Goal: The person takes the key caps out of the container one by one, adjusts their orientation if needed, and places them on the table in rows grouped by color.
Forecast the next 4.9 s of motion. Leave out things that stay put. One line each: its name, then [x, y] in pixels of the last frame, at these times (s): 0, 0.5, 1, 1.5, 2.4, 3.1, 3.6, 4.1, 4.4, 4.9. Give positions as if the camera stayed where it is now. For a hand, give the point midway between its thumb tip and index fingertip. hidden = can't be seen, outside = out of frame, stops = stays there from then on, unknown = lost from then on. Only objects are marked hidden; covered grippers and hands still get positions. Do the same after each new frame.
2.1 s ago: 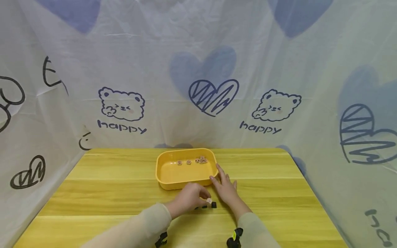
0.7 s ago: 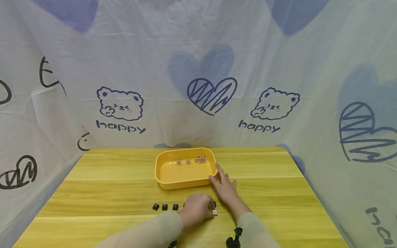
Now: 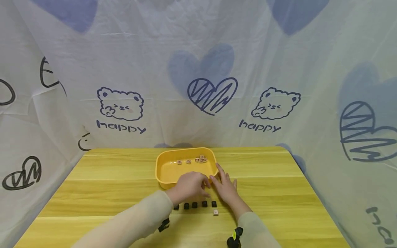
pale pink keycap: [189, 162] hidden hidden hidden hidden [189, 164] [193, 167] [200, 173] [201, 184] [204, 204]
left hand: [208, 189] [204, 173] [194, 161] [190, 160] [184, 166] [190, 165] [194, 166] [200, 173] [201, 182] [203, 200]

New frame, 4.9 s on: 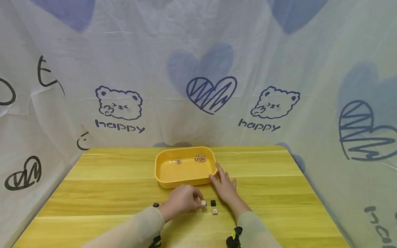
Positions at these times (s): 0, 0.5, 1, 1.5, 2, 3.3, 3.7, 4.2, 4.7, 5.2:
pale pink keycap: [203, 203] [204, 211] stops
pale pink keycap: [179, 161] [179, 161] [179, 161] [179, 161] [179, 161] hidden hidden hidden hidden [183, 169]
left hand: [202, 199] [203, 208] [203, 209] [203, 205] [198, 183] [183, 160] [182, 163] [179, 168] [179, 169] [183, 170]

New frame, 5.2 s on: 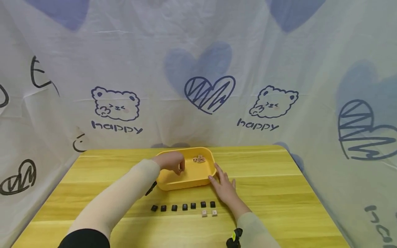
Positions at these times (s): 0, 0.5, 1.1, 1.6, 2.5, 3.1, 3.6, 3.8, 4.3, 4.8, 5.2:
pale pink keycap: [181, 169] [184, 172] [190, 185] [191, 199] [194, 213] stops
left hand: [182, 171] [185, 173] [189, 183] [190, 196] [193, 210] [193, 205] [195, 183] [196, 176] [197, 162] [198, 159] [200, 159]

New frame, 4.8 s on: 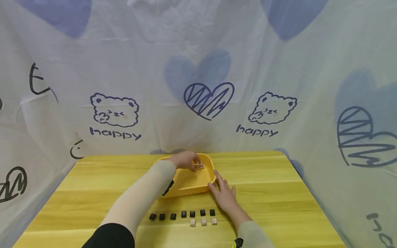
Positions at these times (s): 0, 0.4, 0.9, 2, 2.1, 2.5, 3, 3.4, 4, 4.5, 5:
pale pink keycap: hidden hidden hidden [195, 168] [195, 168] [195, 173] [188, 189] [183, 211] [183, 222] stops
left hand: [197, 165] [199, 165] [198, 170] [196, 168] [196, 167] [195, 172] [188, 188] [183, 208] [182, 218] [182, 219] [188, 198]

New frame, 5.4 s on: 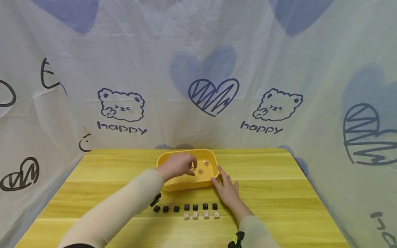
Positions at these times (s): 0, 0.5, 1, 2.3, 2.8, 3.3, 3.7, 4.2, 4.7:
pale pink keycap: [200, 172] [200, 172] hidden [186, 178] [176, 197] [174, 213] [176, 216] stops
left hand: [194, 170] [198, 169] [201, 171] [190, 177] [179, 195] [176, 211] [177, 214] [177, 213] [187, 181]

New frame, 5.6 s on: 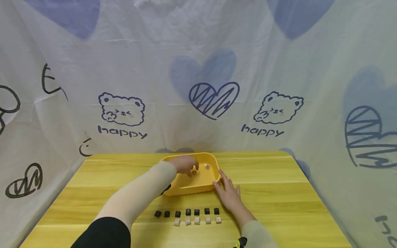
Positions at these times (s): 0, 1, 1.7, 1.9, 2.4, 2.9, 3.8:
pale pink keycap: [194, 172] [192, 170] [184, 177] [182, 183] [170, 206] [165, 217] [168, 222]
left hand: [194, 171] [191, 174] [188, 178] [185, 182] [172, 202] [167, 214] [166, 219]

